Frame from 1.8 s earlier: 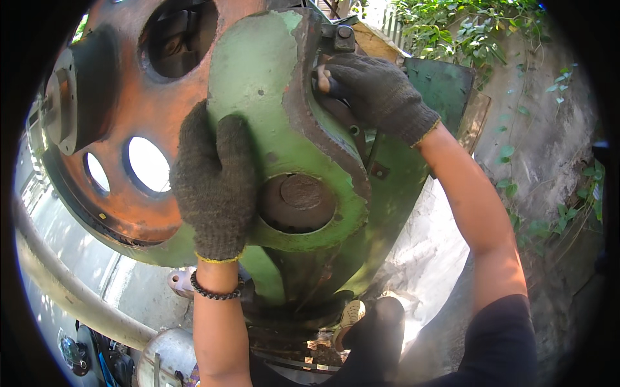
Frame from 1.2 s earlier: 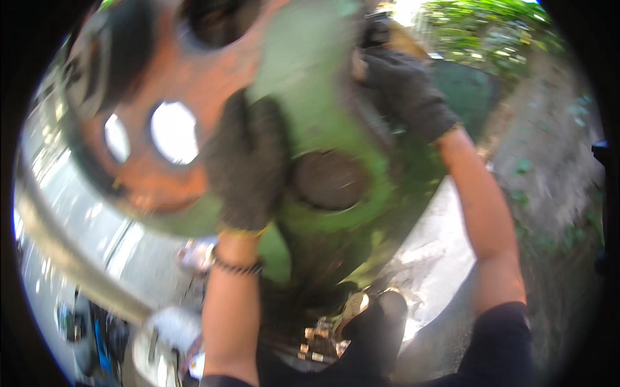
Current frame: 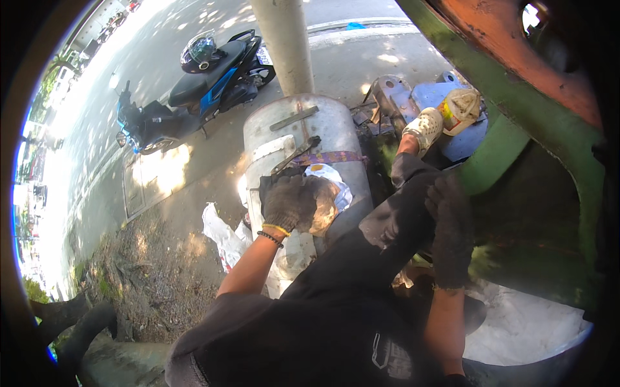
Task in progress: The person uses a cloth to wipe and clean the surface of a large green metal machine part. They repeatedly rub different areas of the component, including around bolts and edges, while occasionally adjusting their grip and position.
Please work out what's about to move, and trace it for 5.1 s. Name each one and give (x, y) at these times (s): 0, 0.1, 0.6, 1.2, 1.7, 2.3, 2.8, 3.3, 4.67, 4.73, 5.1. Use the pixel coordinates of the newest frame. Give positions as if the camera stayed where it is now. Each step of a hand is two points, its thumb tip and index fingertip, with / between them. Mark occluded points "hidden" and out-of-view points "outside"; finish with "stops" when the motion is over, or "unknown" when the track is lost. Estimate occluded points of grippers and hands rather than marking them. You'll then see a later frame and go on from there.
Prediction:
flat metal scraper blade: (294, 118) (294, 118) (294, 123) (373, 105) (536, 279) hidden hidden hidden hidden hidden hidden
left hand: (308, 181)/(302, 169) (293, 172)/(286, 161) (282, 135)/(275, 127) (351, 134)/(350, 136) (486, 273)/(491, 267) unknown
right hand: (446, 207)/(451, 179) (465, 220)/(467, 195) (471, 256)/(474, 239) (440, 241)/(450, 224) (487, 275)/(501, 253) unknown

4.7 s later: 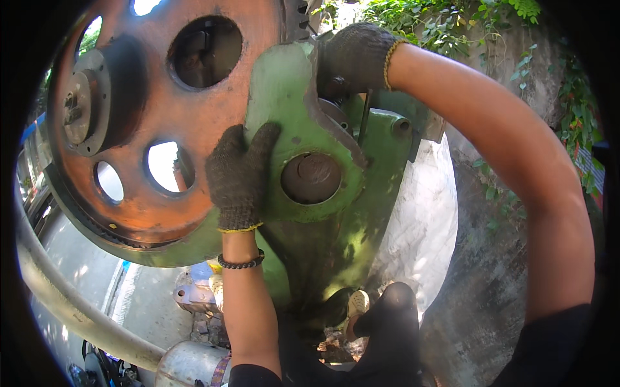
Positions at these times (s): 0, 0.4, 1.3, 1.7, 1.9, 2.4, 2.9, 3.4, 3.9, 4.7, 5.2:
flat metal scraper blade: hidden (351, 77) (341, 74) (336, 72) (337, 69) (339, 68) (341, 67) (345, 78) (341, 75) (352, 86) (333, 73)
left hand: (276, 133)/(248, 135) (274, 128)/(250, 135) (266, 129)/(243, 134) (267, 129)/(244, 136) (266, 129)/(243, 135) (268, 126)/(245, 134) (268, 129)/(245, 131) (265, 129)/(243, 134) (272, 128)/(250, 132) (264, 129)/(243, 135) (266, 129)/(243, 133)
right hand: (345, 79)/(349, 71) (377, 89)/(365, 77) (367, 87)/(348, 70) (362, 81)/(367, 78) (362, 78)/(351, 70) (352, 87)/(346, 85) (360, 78)/(351, 72) (358, 87)/(341, 76) (359, 86)/(349, 81) (359, 100)/(346, 80) (335, 89)/(330, 82)

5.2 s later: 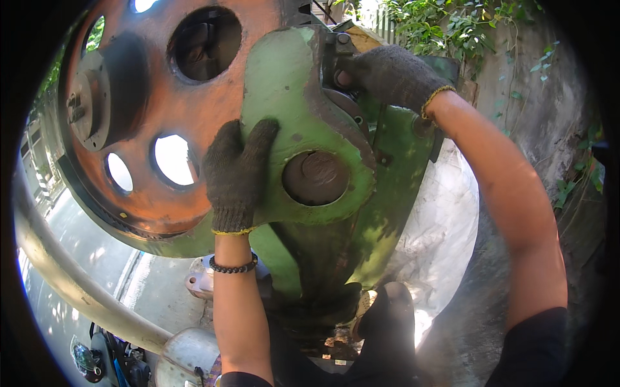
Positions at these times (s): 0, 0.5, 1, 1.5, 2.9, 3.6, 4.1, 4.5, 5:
flat metal scraper blade: (349, 66) (344, 70) (347, 65) (366, 85) (365, 56) (365, 59) (363, 56) (356, 56) (377, 79)
left hand: (271, 128)/(248, 131) (276, 125)/(253, 130) (272, 126)/(250, 131) (269, 124)/(254, 133) (257, 137)/(249, 130) (265, 127)/(247, 134) (263, 127)/(243, 135) (238, 147)/(238, 131) (243, 160)/(240, 133)
right hand: (351, 82)/(346, 75) (342, 77)/(357, 75) (356, 74)/(363, 76) (362, 109)/(365, 79) (391, 71)/(374, 49) (391, 74)/(374, 52) (390, 75)/(369, 49) (378, 78)/(362, 57) (393, 100)/(386, 78)

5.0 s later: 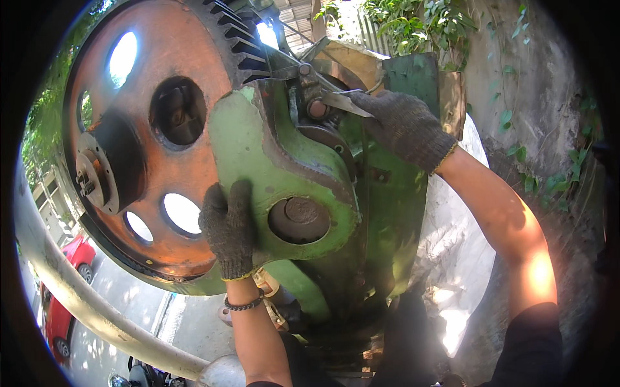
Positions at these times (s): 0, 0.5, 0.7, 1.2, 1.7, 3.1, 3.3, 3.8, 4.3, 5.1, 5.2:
flat metal scraper blade: (346, 104) (328, 91) (319, 88) (322, 91) (315, 86) (327, 92) (325, 92) (333, 82) (329, 78) (344, 93) (353, 111)
left hand: (242, 205)/(235, 181) (244, 190)/(232, 196) (241, 201)/(233, 182) (243, 193)/(231, 189) (247, 186)/(236, 192) (243, 204)/(235, 181) stops
right hand: (366, 121)/(355, 100) (351, 115)/(338, 99) (341, 111)/(329, 97) (335, 108)/(325, 94) (331, 110)/(328, 101) (337, 112)/(331, 96) (334, 111)/(328, 90) (341, 98)/(338, 79) (338, 98)/(334, 76) (357, 121)/(354, 100) (364, 131)/(360, 109)

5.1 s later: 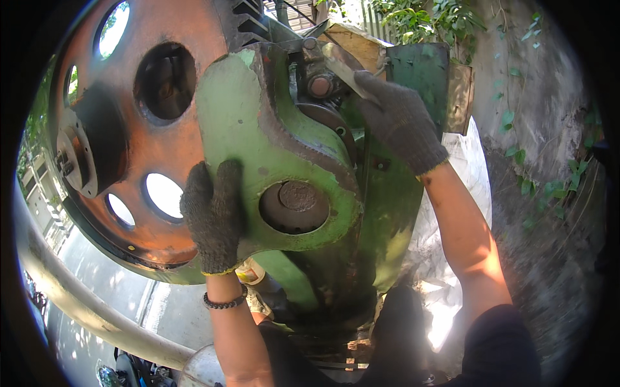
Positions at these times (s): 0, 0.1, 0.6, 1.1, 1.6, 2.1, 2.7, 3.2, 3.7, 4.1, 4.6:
flat metal scraper blade: (349, 72) (357, 92) (345, 75) (335, 81) (332, 82) (332, 80) (331, 79) (331, 76) (338, 65) (360, 77) (347, 67)
left hand: (228, 191)/(222, 161) (229, 189)/(222, 162) (232, 169)/(221, 171) (235, 182)/(227, 157) (241, 163)/(226, 163) (237, 160)/(225, 166) (235, 159)/(226, 167) (225, 176)/(222, 162) (226, 165)/(218, 172) (214, 166)/(214, 170) (195, 175)/(194, 173)
right hand: (360, 103)/(359, 79) (368, 114)/(364, 90) (364, 88)/(361, 78) (342, 94)/(341, 88) (330, 106)/(330, 83) (335, 103)/(334, 84) (335, 102)/(336, 82) (329, 104)/(321, 79) (330, 96)/(309, 70) (356, 104)/(345, 96) (344, 80)/(334, 79)

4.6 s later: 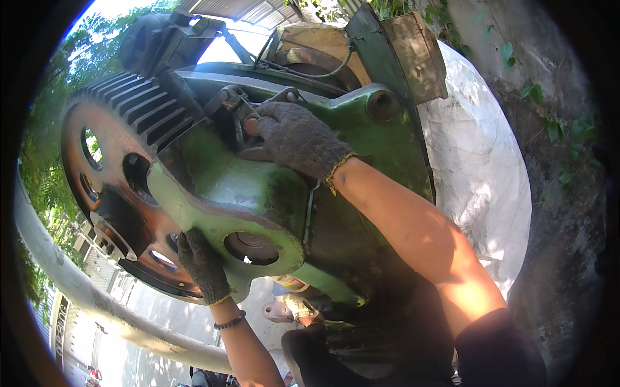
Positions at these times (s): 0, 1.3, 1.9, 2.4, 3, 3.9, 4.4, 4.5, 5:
right hand: (247, 127)/(251, 122) (264, 122)/(256, 117) (288, 120)/(279, 118) (266, 124)/(257, 122) (275, 125)/(277, 121) (262, 78)/(258, 108) (260, 116)/(267, 117) (272, 128)/(270, 121) (275, 124)/(265, 110)

